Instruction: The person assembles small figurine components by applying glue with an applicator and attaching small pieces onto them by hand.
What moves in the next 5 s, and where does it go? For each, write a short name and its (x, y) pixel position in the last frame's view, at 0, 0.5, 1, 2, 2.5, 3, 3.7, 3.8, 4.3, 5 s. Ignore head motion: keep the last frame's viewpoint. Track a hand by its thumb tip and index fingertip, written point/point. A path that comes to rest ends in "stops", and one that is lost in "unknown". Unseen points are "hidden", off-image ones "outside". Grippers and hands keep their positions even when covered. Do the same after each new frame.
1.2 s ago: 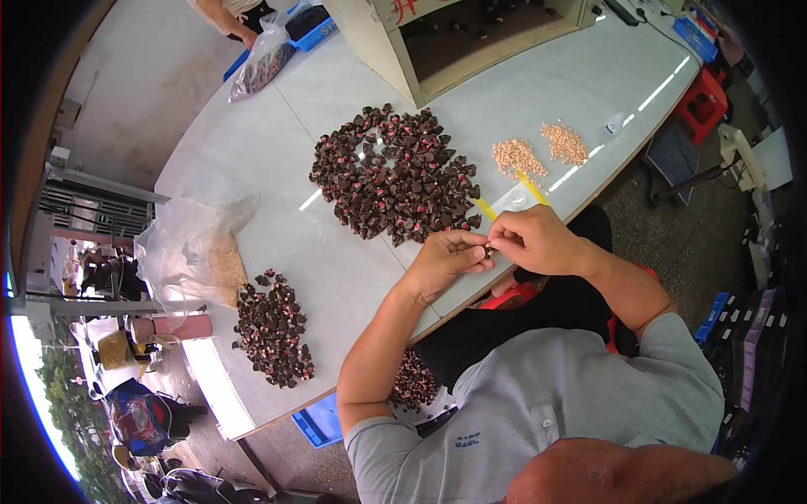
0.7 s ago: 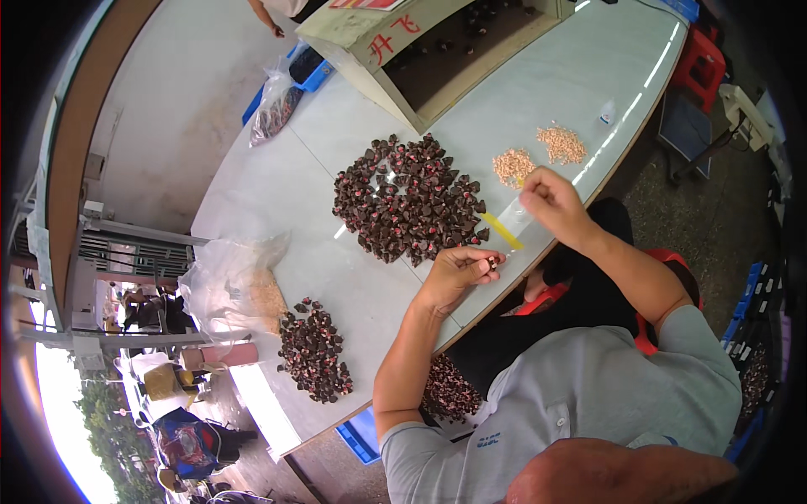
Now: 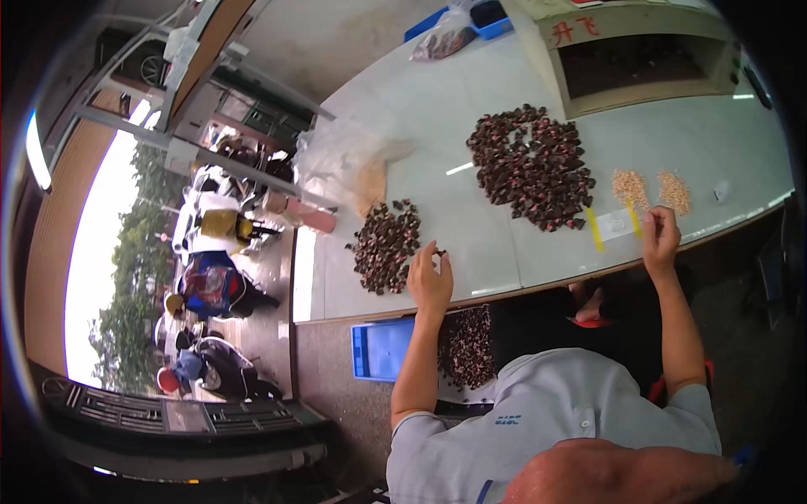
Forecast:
small white glue bottle: (720, 192) (720, 192) (720, 192) (705, 181) (636, 215) (627, 213) (624, 211) (624, 211) (631, 214) (724, 190)
left hand: (443, 255)/(433, 242) (404, 248)/(383, 237) (494, 244)/(474, 227) (485, 252)/(469, 237) (485, 254)/(471, 242) (486, 255)/(473, 241) (485, 256)/(472, 242) (485, 256)/(472, 242) (483, 257)/(469, 244) (479, 258)/(466, 244)
right hand: (646, 213)/(649, 212) (650, 211)/(651, 208) (734, 197)/(748, 200) (697, 182)/(705, 175) (645, 229)/(642, 207) (646, 222)/(637, 206) (648, 218)/(638, 204) (648, 219)/(638, 204) (642, 228)/(637, 209) (713, 192)/(723, 188)

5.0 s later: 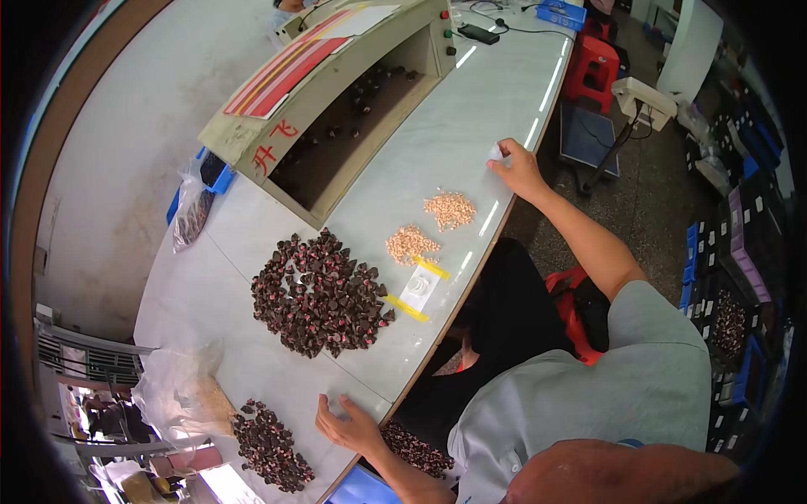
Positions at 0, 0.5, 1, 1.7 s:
left hand: (340, 400)/(321, 398) (361, 367)/(350, 359) (391, 316)/(394, 312) (411, 329)/(405, 315)
right hand: (488, 163)/(495, 149) (499, 169)/(507, 152) (453, 250)/(452, 246) (448, 248)/(449, 245)

